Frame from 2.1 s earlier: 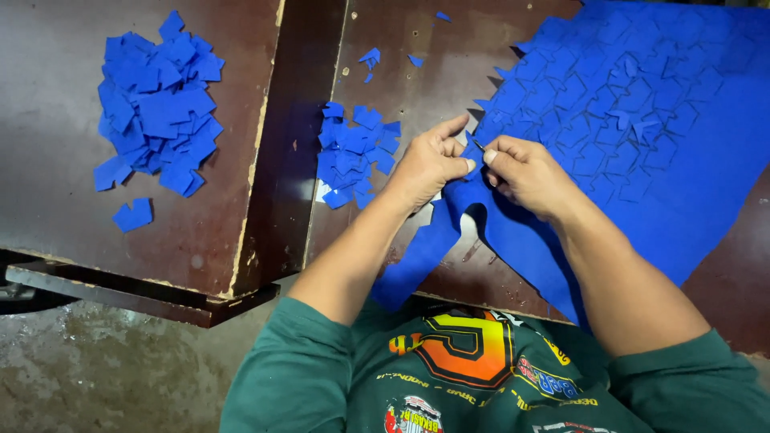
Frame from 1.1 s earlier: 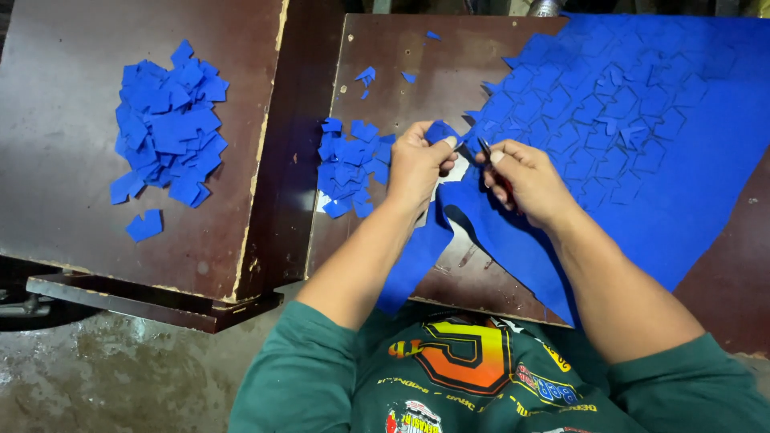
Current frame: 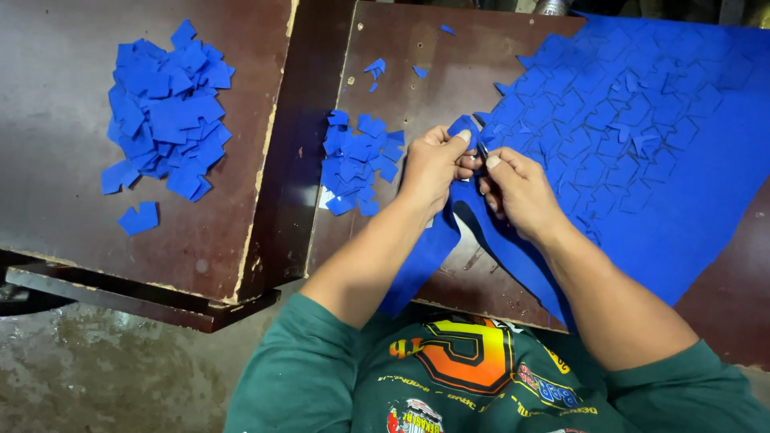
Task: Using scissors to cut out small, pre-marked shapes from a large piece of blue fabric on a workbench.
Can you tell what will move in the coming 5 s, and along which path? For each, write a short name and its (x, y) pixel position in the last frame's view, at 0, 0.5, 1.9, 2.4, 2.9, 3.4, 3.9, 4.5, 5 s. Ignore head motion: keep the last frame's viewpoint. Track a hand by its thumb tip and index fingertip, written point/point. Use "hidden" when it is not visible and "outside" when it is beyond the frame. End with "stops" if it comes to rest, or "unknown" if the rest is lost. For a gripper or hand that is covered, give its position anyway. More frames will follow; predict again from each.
small red-handled scissors: (485, 156) (486, 155) (489, 152) (495, 153) (502, 166) (518, 173) (603, 172) (590, 154) (537, 174)
large blue fabric sheet: (620, 154) (621, 154) (622, 157) (623, 156) (620, 156) (628, 160) (639, 194) (628, 194) (618, 199)
small blue fabric cutout: (463, 129) (468, 134) (472, 137) (479, 144) (474, 134) (502, 112) (538, 151) (533, 156) (529, 162)
left hand: (466, 133)/(466, 140) (471, 138)/(469, 141) (476, 144)/(475, 151) (484, 156)/(484, 160) (469, 139)/(472, 132) (487, 115)/(491, 110) (528, 149)/(533, 145) (518, 161)/(520, 153) (525, 159)/(525, 149)
right hand: (491, 161)/(476, 168) (492, 161)/(478, 167) (493, 157)/(481, 167) (496, 155)/(485, 163) (504, 154)/(486, 157) (523, 148)/(503, 151) (627, 131)/(581, 170) (604, 139)/(585, 132) (542, 181)/(526, 186)

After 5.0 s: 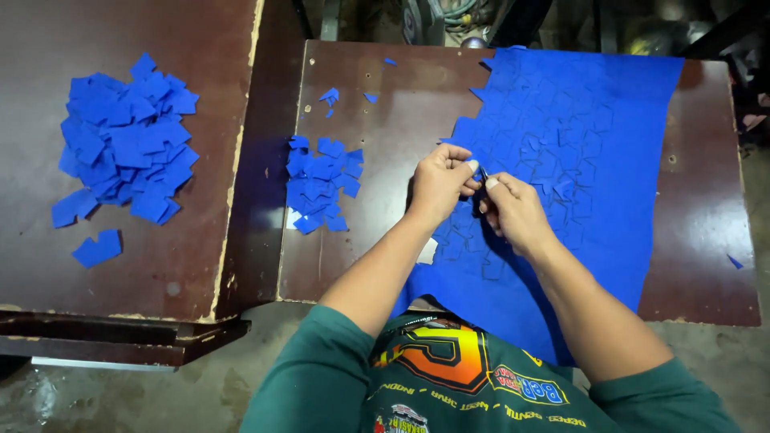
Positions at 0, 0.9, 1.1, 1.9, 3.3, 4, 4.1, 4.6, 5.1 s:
small blue fabric cutout: (476, 167) (482, 159) (483, 160) (466, 154) (474, 160) (463, 153) (457, 151) (472, 162) (470, 165)
left hand: (473, 165)/(472, 156) (471, 162)/(471, 158) (471, 162)/(471, 159) (463, 157)/(463, 154) (472, 163)/(469, 168) (458, 158)/(458, 155) (453, 154)/(455, 152) (464, 162)/(464, 160) (468, 164)/(467, 166)

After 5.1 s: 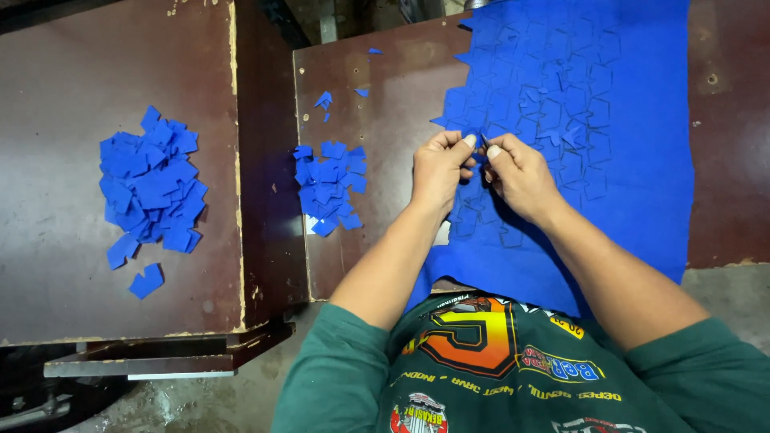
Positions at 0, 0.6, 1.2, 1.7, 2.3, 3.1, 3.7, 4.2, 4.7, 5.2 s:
left hand: (471, 137)/(471, 139) (475, 139)/(475, 140) (482, 141)/(482, 143) (482, 143)/(482, 146) (467, 137)/(470, 132) (462, 136)/(465, 141) (464, 143)/(467, 145) (465, 146)/(467, 154) (467, 149)/(470, 156) (470, 151)/(472, 158)

